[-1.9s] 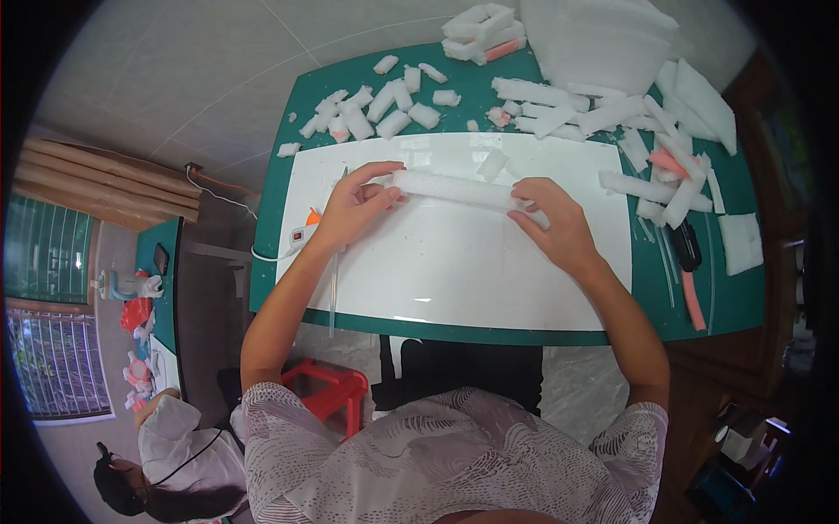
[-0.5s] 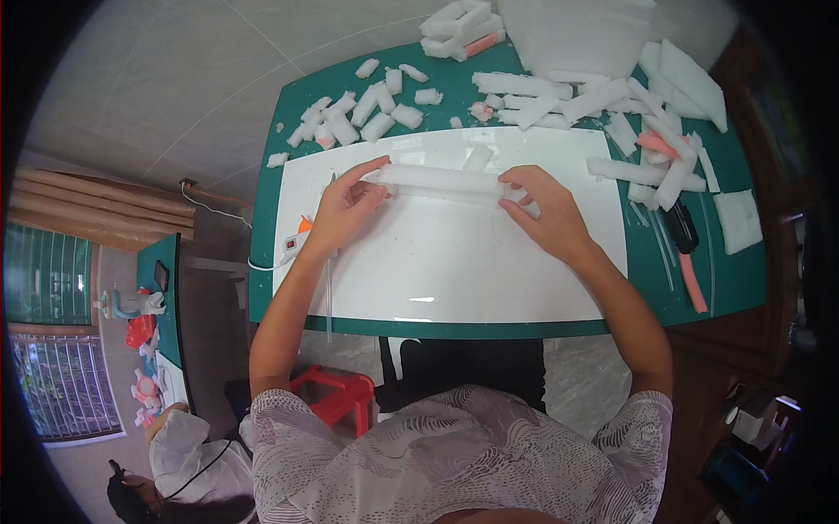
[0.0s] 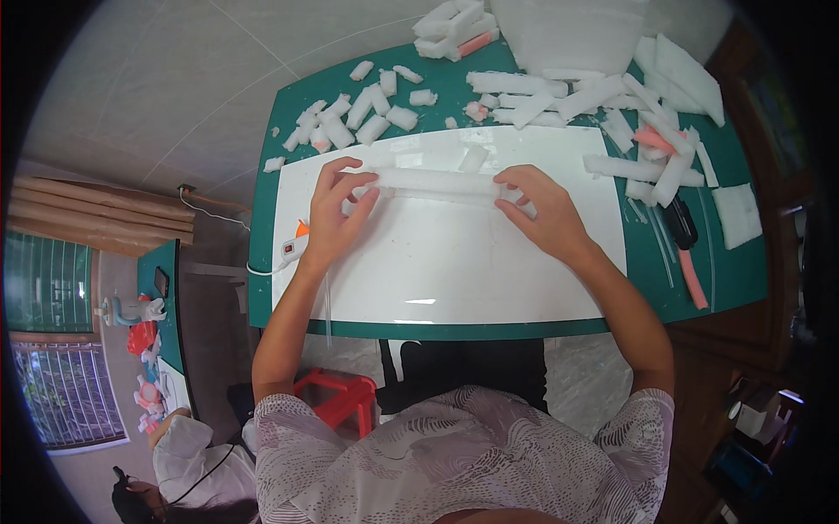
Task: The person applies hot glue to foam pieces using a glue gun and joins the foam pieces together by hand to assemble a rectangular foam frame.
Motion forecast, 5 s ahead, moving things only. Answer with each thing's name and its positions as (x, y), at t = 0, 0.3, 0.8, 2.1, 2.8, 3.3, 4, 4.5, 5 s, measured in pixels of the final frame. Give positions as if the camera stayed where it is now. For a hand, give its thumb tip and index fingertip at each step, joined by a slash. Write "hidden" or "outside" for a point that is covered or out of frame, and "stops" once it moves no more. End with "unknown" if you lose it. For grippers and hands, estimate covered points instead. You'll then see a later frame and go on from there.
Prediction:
rectangular white foam frame: (438, 185) (439, 183) (436, 184) (437, 184) (450, 169) (452, 178) (459, 171) (440, 179) (429, 183)
left hand: (373, 194)/(376, 178) (376, 207)/(381, 179) (380, 218)/(377, 169) unknown
right hand: (502, 203)/(499, 183) (501, 203)/(498, 183) (502, 203)/(498, 183) (500, 205)/(497, 182) (511, 200)/(509, 176) (517, 194)/(511, 169) (525, 182)/(519, 156) (514, 193)/(507, 165) (497, 204)/(493, 176)

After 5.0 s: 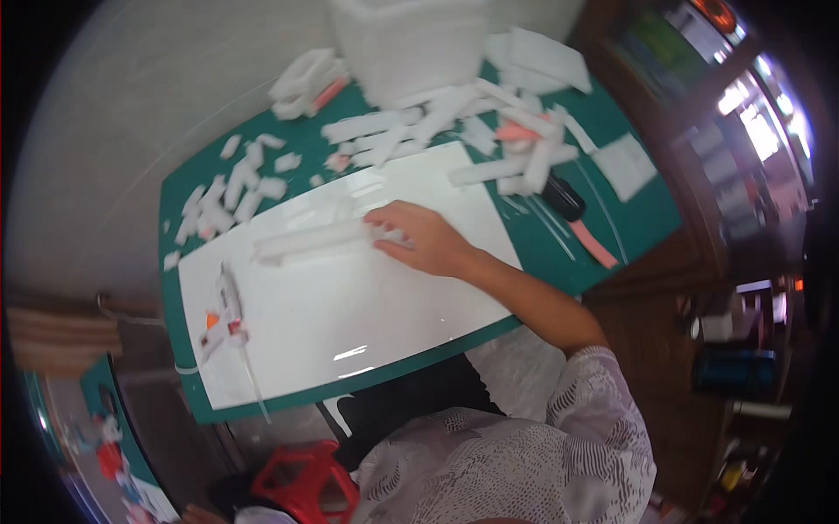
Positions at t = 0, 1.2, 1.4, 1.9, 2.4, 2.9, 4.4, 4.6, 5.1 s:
rectangular white foam frame: (315, 241) (326, 235) (325, 232) (327, 237) (330, 233) (334, 231) (324, 232) (328, 233) (341, 236)
left hand: outside (169, 494)/(165, 478) (164, 501)/(168, 483) (175, 485)/(172, 479) (161, 497)/(178, 489) (167, 459)/(166, 448) (286, 262)/(262, 212) (278, 260)/(258, 217) (275, 251)/(261, 213)
right hand: (383, 243)/(373, 218) (389, 242)/(378, 218) (386, 247)/(374, 222) (400, 240)/(387, 213) (403, 234)/(389, 207) (405, 231)/(391, 202) (392, 243)/(376, 196) (390, 244)/(375, 188) (393, 243)/(376, 187)

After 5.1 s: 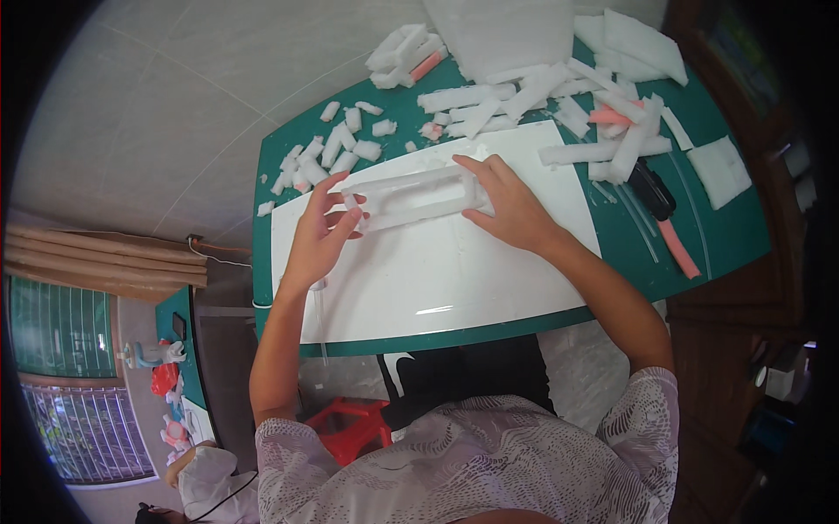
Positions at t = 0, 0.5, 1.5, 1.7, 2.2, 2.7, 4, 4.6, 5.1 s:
rectangular white foam frame: (413, 198) (383, 185) (386, 171) (379, 161) (378, 30) (365, 46) stops
white foam strip: (535, 92) (535, 92) (535, 92) (535, 92) (535, 92) (535, 92) (535, 92) (545, 42) (571, 75)
left hand: (357, 210)/(347, 175) (324, 197)/(317, 167) (332, 182)/(319, 153) (313, 165)/(306, 143) (346, 54)/(326, 59) (296, 189)/(301, 194) (260, 329)/(269, 324) (298, 327)/(304, 324) (306, 328)/(311, 326)
right hand: (473, 214)/(458, 158) (466, 219)/(455, 157) (468, 210)/(459, 154) (471, 204)/(464, 147) (469, 205)/(463, 149) (474, 209)/(463, 156) (521, 144)/(509, 117) (543, 38)/(547, 21) (562, 56)/(575, 58)

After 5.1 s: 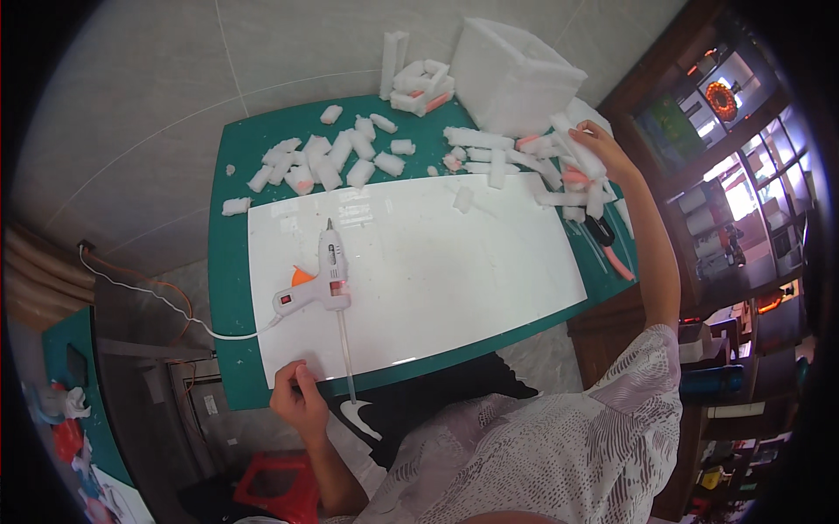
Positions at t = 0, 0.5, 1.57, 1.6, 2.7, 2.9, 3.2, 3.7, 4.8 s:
white foam strip: (578, 147) (472, 217) (472, 217) (472, 217) (472, 217) (472, 217) (472, 217) hidden hidden
thick white foam strip: (478, 139) (478, 139) (523, 96) (522, 99) (468, 239) (463, 241) (461, 208) (463, 211) (466, 213)
thin white foam strip: hidden hidden hidden hidden hidden (492, 279) (538, 151) stops
left hand: (297, 366)/(301, 362) (292, 364)/(294, 362) (256, 356)/(277, 378) (256, 356)/(278, 378) (292, 361)/(302, 380) (288, 362)/(299, 380) (287, 363)/(299, 381) (276, 359)/(290, 379) (290, 355)/(297, 375)
right hand: (571, 132)/(573, 134) (523, 200)/(518, 179) (547, 95)/(539, 78) (546, 95)/(536, 80) (512, 251)/(496, 219) (501, 249)/(486, 219) (488, 223)/(480, 200) (491, 228)/(482, 201) (565, 169)/(558, 128)

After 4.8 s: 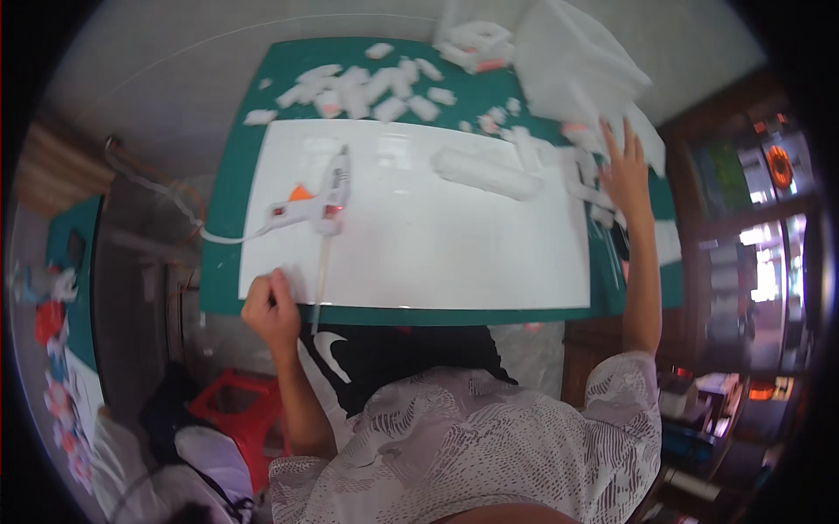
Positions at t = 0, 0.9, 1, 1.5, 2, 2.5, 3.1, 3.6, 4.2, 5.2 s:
short white foam block: (354, 100) (354, 100) (350, 104) (425, 141) (471, 96) stops
short white foam block: hidden (341, 82) (357, 80) (383, 103) (418, 138) (418, 138) (418, 138) (391, 177) (451, 337) (224, 417)
short white foam block: (389, 110) (389, 110) (389, 110) (389, 110) (389, 110) (394, 111) (405, 188) (425, 186) (475, 343) hidden
left hand: (272, 273)/(273, 296) (342, 102)/(338, 72) (346, 99)/(342, 71) (388, 129)/(400, 123) (370, 113)/(378, 101) (384, 125)/(374, 105) (376, 200)/(388, 163) (402, 204)/(407, 163) (443, 357)/(475, 320) (235, 428)/(192, 379)
right hand: (603, 166)/(606, 121) (565, 177)/(575, 153) (564, 177)/(574, 154) (568, 177)/(577, 154) (561, 178)/(566, 155) (558, 180)/(561, 159) (549, 185)/(548, 164) (555, 183)/(554, 165) (441, 274)/(406, 248) (446, 90)/(434, 55)

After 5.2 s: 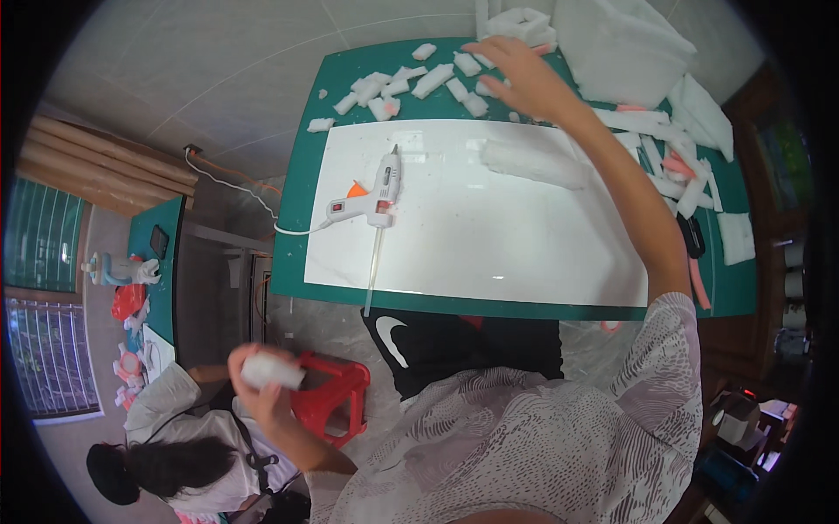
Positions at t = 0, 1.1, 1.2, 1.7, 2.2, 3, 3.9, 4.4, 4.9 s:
thick white foam strip: (535, 164) (535, 164) (535, 164) (535, 164) (535, 164) (535, 164) (535, 164) (536, 164) (538, 193)
short white foam block: (269, 372) (464, 223) (460, 224) (472, 212) (472, 215) (475, 223) (472, 230) stops
short white foam block: hidden (496, 203) (490, 204) (508, 214) (500, 226) stops
left hand: (278, 384)/(251, 341) (462, 249)/(462, 200) (458, 252)/(459, 201) (470, 260)/(473, 218) (477, 236)/(474, 200) (474, 241)/(470, 208) (475, 248)/(468, 212) (479, 251)/(479, 210) (479, 252)/(479, 212)
right hand: (490, 84)/(469, 51) (522, 249)/(511, 209) (518, 247)/(504, 205) (508, 229)/(496, 192) (502, 255)/(489, 199) (497, 253)/(487, 206) (496, 251)/(487, 206) (542, 179)/(539, 144) (548, 211)/(544, 183)

